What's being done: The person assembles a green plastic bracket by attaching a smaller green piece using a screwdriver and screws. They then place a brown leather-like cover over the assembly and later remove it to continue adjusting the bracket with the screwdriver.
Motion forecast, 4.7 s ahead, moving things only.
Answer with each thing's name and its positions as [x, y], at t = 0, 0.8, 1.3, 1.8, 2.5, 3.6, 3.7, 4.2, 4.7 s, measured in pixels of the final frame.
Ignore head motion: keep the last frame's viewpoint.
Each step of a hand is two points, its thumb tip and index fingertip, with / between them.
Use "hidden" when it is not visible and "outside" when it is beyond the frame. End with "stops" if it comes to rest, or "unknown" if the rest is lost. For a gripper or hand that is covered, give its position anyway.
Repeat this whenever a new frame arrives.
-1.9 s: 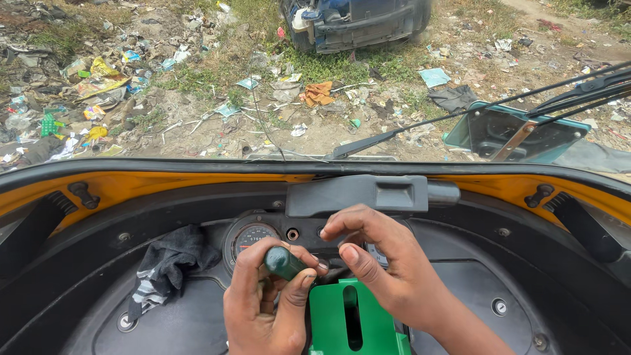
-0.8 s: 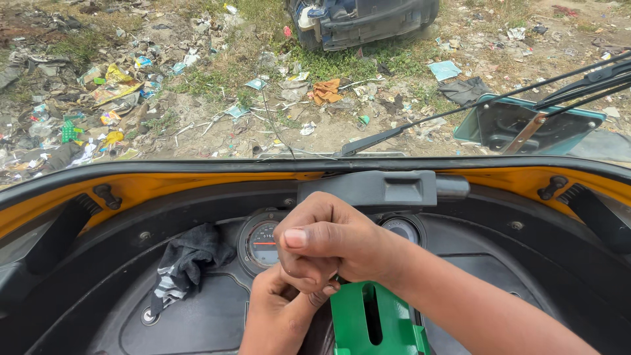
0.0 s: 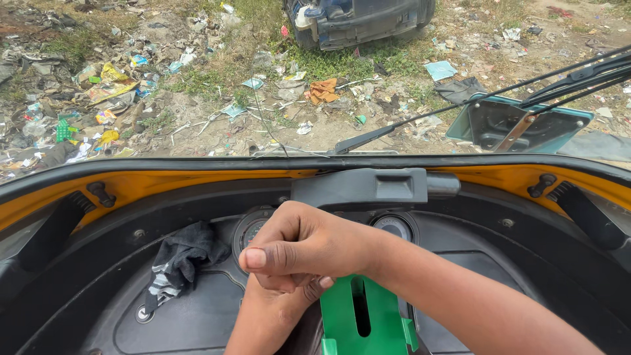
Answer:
green-handled screwdriver: hidden [542, 318] outside hidden hidden outside outside outside hidden
green slotted bracket: [363, 319] [363, 319] [364, 332] [358, 336] [344, 324] [358, 318] [357, 316] [355, 315] [378, 343]
left hand: [329, 278]/[320, 248] [336, 284]/[330, 261] [331, 279]/[360, 283] [327, 279]/[362, 286] [323, 277]/[356, 270] [364, 287]/[366, 270] [367, 277]/[368, 259] [353, 274]/[358, 264] [361, 296]/[367, 261]
right hand: [249, 256]/[301, 283] [493, 288]/[490, 304] outside [392, 346]/outside [407, 320]/[384, 336] outside outside outside [468, 293]/[488, 310]

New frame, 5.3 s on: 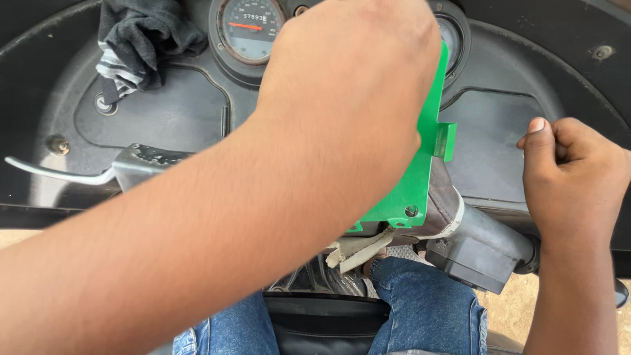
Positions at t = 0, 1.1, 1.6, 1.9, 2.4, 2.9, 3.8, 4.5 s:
green-handled screwdriver: hidden hidden hidden hidden hidden [614, 182] hidden [437, 282]
green slotted bracket: [412, 173] [398, 148] [383, 160] [367, 162] [374, 185] [375, 152] [365, 157] [365, 153]
left hand: [378, 95]/[387, 52] [395, 112]/[376, 74] [365, 102]/[366, 77] [341, 90]/[354, 78] [346, 94]/[361, 91] [354, 95]/[343, 108] [311, 183]/[311, 181] [304, 218]/[320, 214]
right hand: [535, 121]/[529, 144] [562, 111]/[543, 144] [573, 110]/[562, 151] [577, 116]/[557, 143] [578, 114]/[556, 136] [580, 138]/[556, 156] [405, 203]/[412, 203] [405, 199]/[403, 207]

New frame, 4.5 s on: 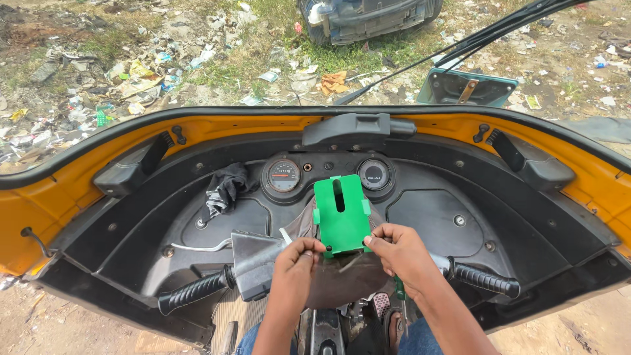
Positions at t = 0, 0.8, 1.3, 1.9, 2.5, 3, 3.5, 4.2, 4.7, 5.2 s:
green-handled screwdriver: [399, 288] [397, 291] [396, 296] [396, 302] [385, 304] [379, 314] [381, 291] [389, 233] [394, 208] [402, 229]
green slotted bracket: [341, 214] [340, 213] [340, 215] [340, 212] [339, 213] [343, 220] [342, 199] [345, 173] [342, 155] [337, 163]
left hand: [314, 251]/[323, 250] [306, 258]/[305, 248] [306, 270]/[302, 260] [314, 282]/[304, 269] [309, 284]/[303, 281] [313, 279]/[308, 271] [324, 272]/[316, 248] [321, 192]/[319, 172] [318, 160]/[318, 145] [311, 173]/[313, 158]
right hand: [368, 238]/[369, 245] [364, 238]/[365, 243] [372, 245]/[366, 249] [373, 250]/[364, 246] [369, 248]/[365, 247] [371, 260]/[365, 256] [375, 234]/[369, 231] [379, 185]/[376, 185] [373, 151]/[370, 154] [374, 179]/[377, 177]

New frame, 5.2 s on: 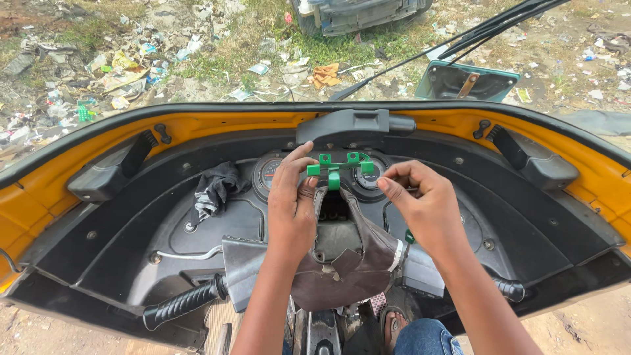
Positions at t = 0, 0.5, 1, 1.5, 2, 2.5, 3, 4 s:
green-handled screwdriver: [409, 238] hidden hidden hidden hidden hidden outside hidden
green slotted bracket: [340, 167] [345, 152] [347, 167] [342, 166] stops
brown leather cover: [342, 271] [346, 277] [343, 266] [349, 267] [346, 276] [339, 253] [362, 320] [385, 264]
left hand: [312, 178]/[315, 161] [315, 137]/[320, 138] [321, 178]/[322, 159] [343, 211]/[291, 169] [317, 219]/[311, 219] [316, 277]/[308, 277] [307, 269]/[308, 290] [303, 161]/[301, 168]
right hand: [379, 183]/[382, 181] [361, 216]/[377, 211] [359, 200]/[367, 205] [355, 201]/[365, 208] [368, 255]/[381, 233] [362, 307]/[365, 304] [421, 283]/[418, 291] [446, 250]/[432, 244]

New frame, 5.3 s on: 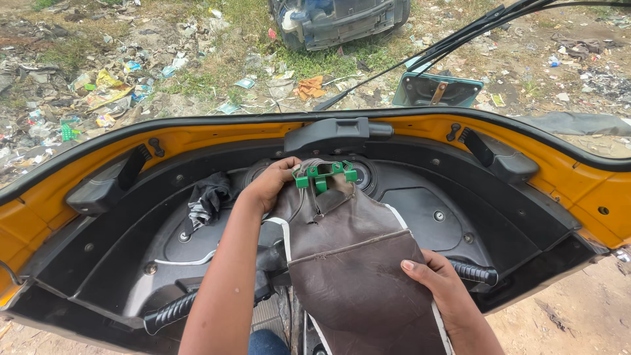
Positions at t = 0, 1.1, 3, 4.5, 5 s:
green slotted bracket: [325, 176] [325, 176] [325, 176] [325, 176] [313, 142]
brown leather cover: [357, 271] [351, 265] outside hidden hidden
left hand: [303, 173]/[303, 173] [277, 165]/[280, 152] outside/[336, 345] [315, 286]/[294, 212] [303, 135]/[301, 136]
right hand: [410, 263]/[399, 262] [396, 271]/[387, 272] outside unknown

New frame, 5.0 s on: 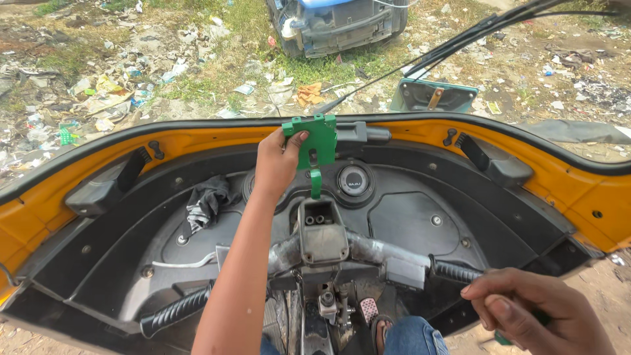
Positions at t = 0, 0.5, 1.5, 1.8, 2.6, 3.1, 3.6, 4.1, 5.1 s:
green-handled screwdriver: [506, 336] [359, 164] [338, 159] [330, 164] hidden hidden [318, 151] [326, 157] hidden
green slotted bracket: [313, 142] [319, 144] [321, 142] [321, 142] [321, 131] [316, 133] [314, 134] stops
left hand: [303, 135]/[301, 136] [303, 120]/[305, 126] [303, 119]/[306, 131] [304, 119]/[304, 132] [300, 116]/[306, 130] [297, 117]/[302, 131] [297, 121]/[303, 134] [294, 118]/[297, 134] [290, 121]/[295, 136]
right hand: [496, 300]/[482, 292] [403, 123]/[386, 147] [355, 127]/[354, 143] [331, 138]/[334, 157] [299, 138]/[294, 150] [294, 142]/[296, 163] [322, 121]/[317, 144] [330, 124]/[326, 148] [321, 139]/[323, 167]

